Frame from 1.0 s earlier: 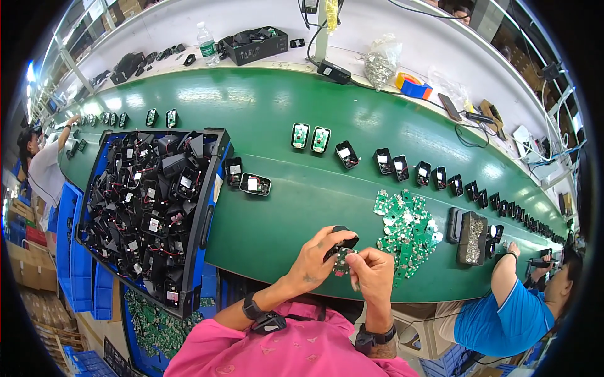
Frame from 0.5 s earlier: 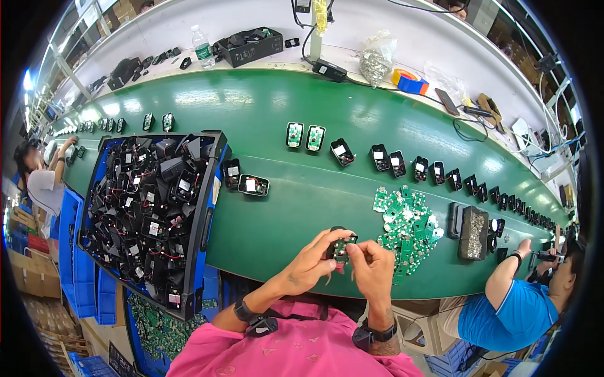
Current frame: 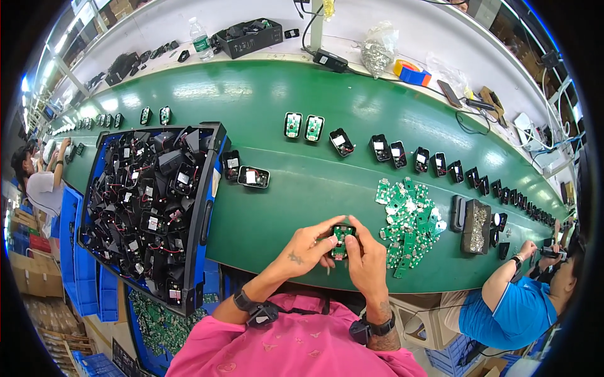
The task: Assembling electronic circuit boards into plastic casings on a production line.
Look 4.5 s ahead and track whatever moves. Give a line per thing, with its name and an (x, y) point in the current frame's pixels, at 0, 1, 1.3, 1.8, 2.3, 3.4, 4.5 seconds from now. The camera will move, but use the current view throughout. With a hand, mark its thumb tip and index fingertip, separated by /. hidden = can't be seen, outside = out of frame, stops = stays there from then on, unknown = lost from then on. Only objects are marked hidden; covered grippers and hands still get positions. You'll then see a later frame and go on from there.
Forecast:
black plastic casing: (343, 239) (261, 142) (254, 122) (235, 117) stops
green circuit board: (342, 240) (261, 143) (252, 121) (235, 115) stops
black plastic casing: (342, 142) (342, 142) (342, 142) (327, 156) (314, 243) (343, 249) (342, 246)
left hand: (334, 240)/(342, 221) (259, 204)/(256, 186) (264, 230)/(267, 216) (292, 222)/(290, 205) (320, 247)/(319, 224) (340, 248)/(346, 230) (339, 261)/(343, 228)
right hand: (349, 238)/(351, 222) (263, 165)/(262, 131) (253, 140)/(255, 110) (331, 167)/(337, 156) (336, 259)/(337, 256) (354, 262)/(353, 257) (353, 265)/(355, 263)

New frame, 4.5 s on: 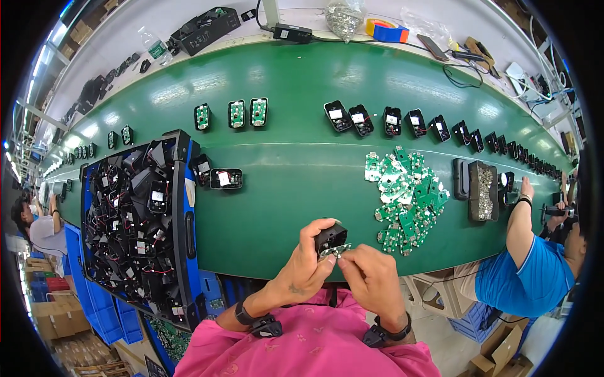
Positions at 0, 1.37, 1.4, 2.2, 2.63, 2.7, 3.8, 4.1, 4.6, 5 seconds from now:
black plastic casing: (331, 238) (330, 250) (329, 250) (324, 243) (317, 239) (316, 237) (328, 227) (327, 228) (328, 231) (324, 226)
green circuit board: (335, 252) (329, 263) (329, 263) (328, 254) (332, 244) (330, 242) (336, 238) (328, 230) (328, 231) (324, 227)
left hand: (329, 256)/(326, 220) (327, 268)/(332, 234) (327, 268)/(330, 234) (325, 262)/(326, 230) (314, 248)/(320, 216) (312, 246)/(320, 214) (320, 241)/(319, 203) (324, 239)/(324, 211) (320, 235)/(326, 209) (315, 230)/(319, 207)
right hand: (344, 261)/(345, 258) (340, 270)/(342, 270) (340, 270)/(342, 270) (334, 264)/(337, 266) (345, 244)/(344, 245) (344, 244)/(343, 243) (340, 230)/(347, 234) (335, 227)/(345, 230) (332, 226)/(334, 210) (326, 222)/(323, 204)

